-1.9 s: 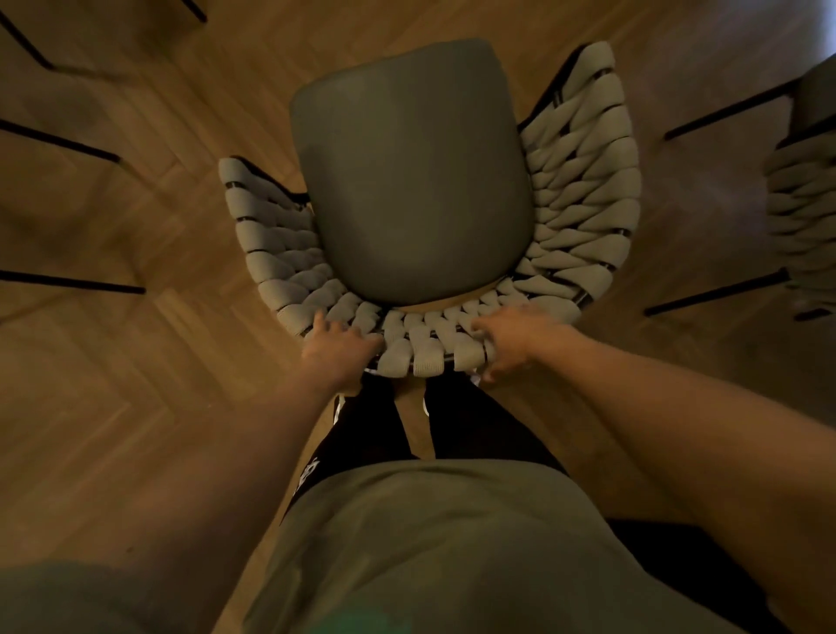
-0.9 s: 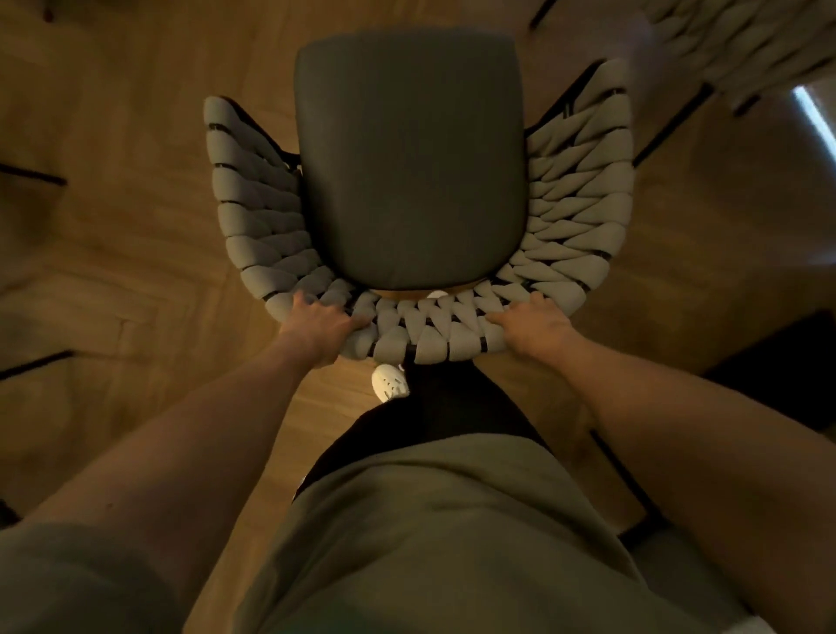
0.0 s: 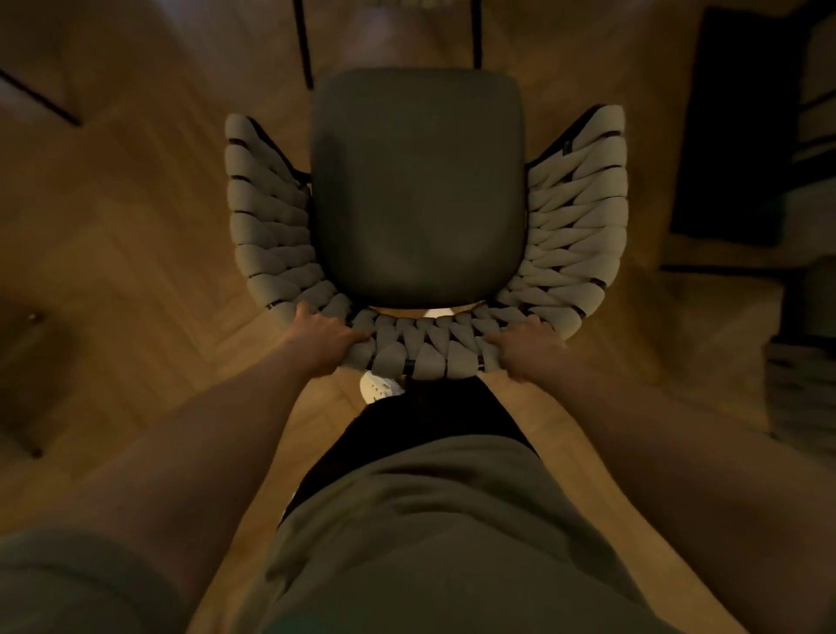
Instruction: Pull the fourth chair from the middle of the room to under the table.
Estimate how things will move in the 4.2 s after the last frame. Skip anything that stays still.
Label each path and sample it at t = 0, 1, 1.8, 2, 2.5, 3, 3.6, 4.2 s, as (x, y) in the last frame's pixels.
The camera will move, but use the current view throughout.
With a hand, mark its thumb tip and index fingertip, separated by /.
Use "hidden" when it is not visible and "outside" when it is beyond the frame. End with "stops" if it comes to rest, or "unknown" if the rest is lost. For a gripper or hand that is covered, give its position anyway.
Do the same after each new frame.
grey woven-back armchair: (421, 220) (470, 160) (483, 175) (494, 159) (503, 115) (534, 133) (650, 109) (686, 97)
left hand: (341, 351)/(368, 330) (313, 165)/(354, 184) (341, 103)/(364, 139) (361, 59)/(381, 100) outside (433, 36)/(430, 48) outside outside
right hand: (509, 360)/(486, 333) (414, 307)/(427, 278) (362, 270)/(382, 256) (364, 232)/(386, 219) (378, 169)/(413, 186) (437, 186)/(431, 207) (560, 150)/(546, 178) (600, 142)/(588, 161)

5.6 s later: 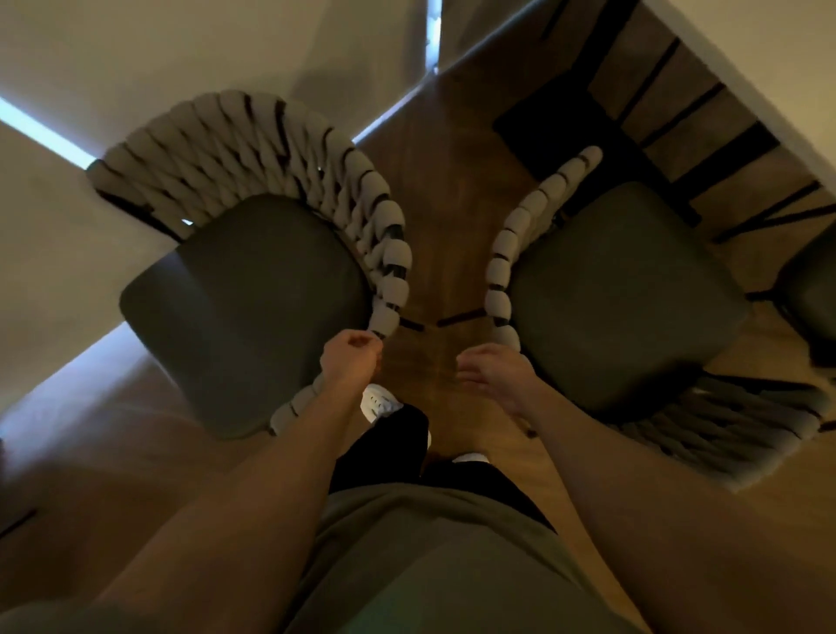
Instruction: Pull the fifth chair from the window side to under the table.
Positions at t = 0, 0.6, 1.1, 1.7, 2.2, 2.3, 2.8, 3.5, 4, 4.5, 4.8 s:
grey woven-back armchair: (268, 275) (280, 277) (263, 289) (238, 312) (241, 322) (245, 326) (248, 327) (259, 314) (278, 287) (294, 266) (296, 246)
left hand: (374, 344)/(373, 338) (374, 361)/(362, 340) (332, 392)/(335, 375) (349, 435)/(332, 407) (316, 451)/(319, 425) (293, 465)/(299, 440) (348, 437)/(325, 411) (300, 447)/(300, 418) (243, 434)/(262, 402) (196, 386)/(223, 362) (175, 345)/(205, 327)
right hand: (457, 361)/(458, 360) (389, 299)/(372, 281) (366, 356)/(367, 332) (376, 350)/(343, 338) (379, 361)/(356, 344) (379, 390)/(351, 366) (378, 325)/(345, 322) (378, 342)/(358, 337) (366, 377)/(350, 361) (327, 398)/(322, 369) (290, 384)/(295, 356)

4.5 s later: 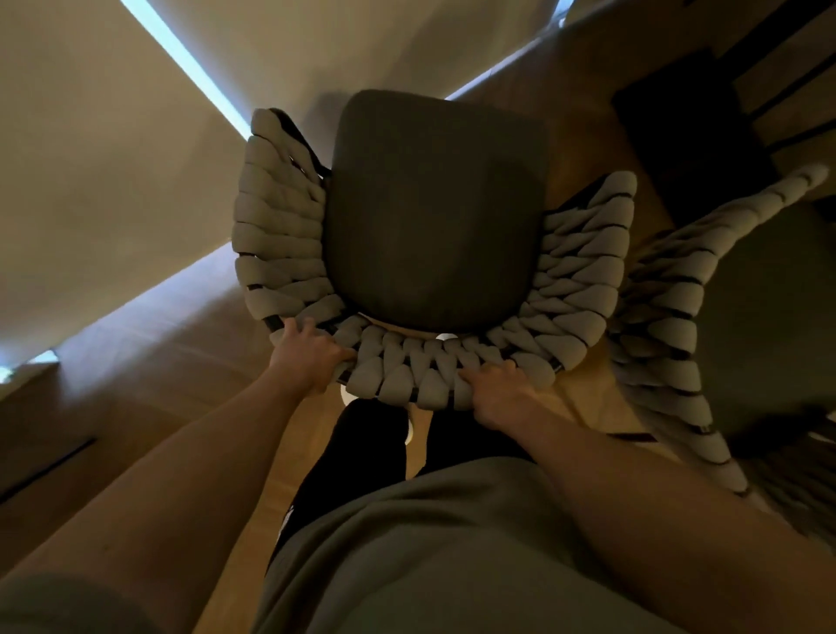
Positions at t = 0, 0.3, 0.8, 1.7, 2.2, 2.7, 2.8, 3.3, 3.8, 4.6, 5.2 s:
grey woven-back armchair: (431, 248) (437, 225) (457, 187) (472, 143) (482, 123) (566, 62) (585, 50) (633, 14) outside (635, 15) (667, 4)
left hand: (333, 372)/(357, 348) (311, 325)/(338, 307) (294, 234)/(330, 229) (308, 144)/(294, 94) (357, 120)/(362, 111) (441, 48)/(444, 50) (460, 36)/(461, 38) outside/(514, 4) outside outside outside
right hand: (477, 407)/(464, 371) (439, 387)/(437, 353) (397, 337)/(407, 310) (416, 282)/(447, 311) (435, 252)/(444, 272) (526, 182)/(528, 207) (545, 170)/(546, 197) (598, 131)/(595, 160) (601, 108)/(597, 135) (601, 83)/(580, 114) (638, 71)/(621, 113)

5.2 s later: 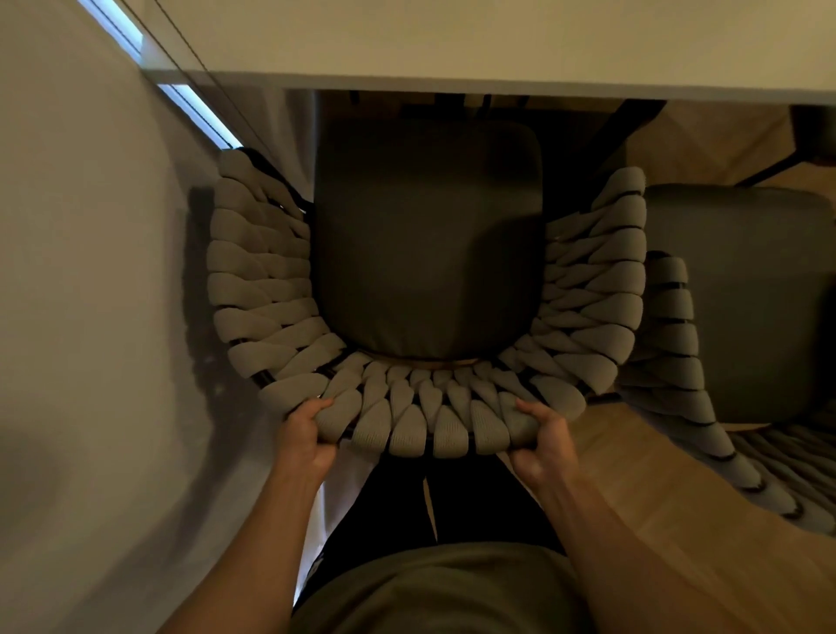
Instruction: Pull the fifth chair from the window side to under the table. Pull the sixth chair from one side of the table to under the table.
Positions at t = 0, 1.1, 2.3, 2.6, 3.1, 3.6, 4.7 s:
grey woven-back armchair: (427, 275) (424, 215) (418, 211) (427, 203) stops
left hand: (332, 401)/(334, 381) (341, 309)/(341, 304) (321, 304)/(325, 303) (338, 347)/(338, 344) (463, 435)/(466, 432) (662, 536)/(657, 527) (797, 493)/(793, 512)
right hand: (506, 405)/(511, 394) (502, 296)/(510, 299) (503, 300)/(499, 308) (515, 355)/(510, 351) (603, 505)/(588, 494) outside/(746, 625) outside

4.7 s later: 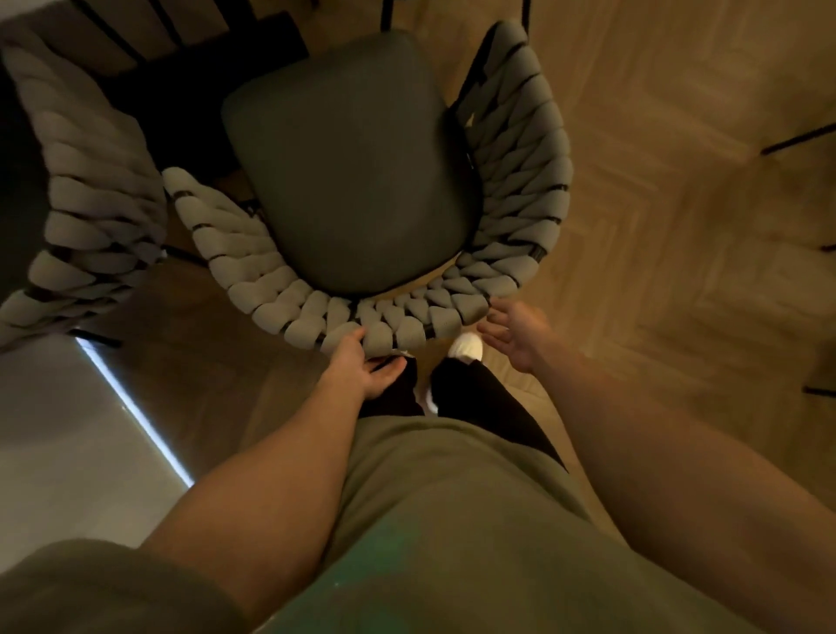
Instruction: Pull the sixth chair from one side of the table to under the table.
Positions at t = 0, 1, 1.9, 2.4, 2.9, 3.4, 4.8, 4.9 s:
grey woven-back armchair: (372, 190) (374, 193) (342, 184) (324, 156) (307, 116) (301, 104) (282, 92) (282, 92)
left hand: (372, 327)/(388, 341) (375, 326)/(369, 325) (323, 301)/(315, 296) (303, 271)/(295, 265) (273, 221)/(262, 226) (258, 209)/(253, 219) (270, 222)/(268, 230) (283, 219)/(280, 222)
right hand: (489, 304)/(489, 306) (502, 254)/(502, 253) (471, 216)/(475, 210) (445, 189)/(451, 183) (413, 155)/(420, 153) (398, 132)/(410, 144) (443, 154)/(438, 151) (448, 156)/(448, 150)

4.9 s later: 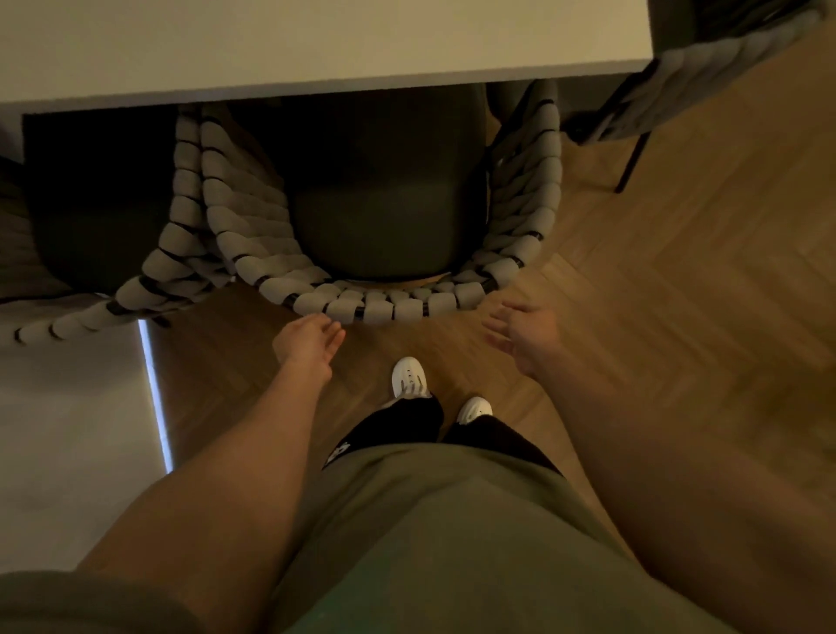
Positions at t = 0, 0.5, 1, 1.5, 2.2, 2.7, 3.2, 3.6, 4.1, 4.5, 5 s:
grey woven-back armchair: (666, 78) (666, 78) (666, 78) (666, 78) (666, 78) (666, 78) (666, 78) (666, 78) outside outside outside
left hand: (331, 321)/(328, 318) (478, 292)/(480, 292) (664, 248)/(675, 251) (770, 135)/(772, 140) outside outside outside outside outside outside outside
right hand: (496, 314)/(499, 305) (610, 337)/(606, 330) (765, 327)/(759, 325) outside outside outside outside outside outside outside outside

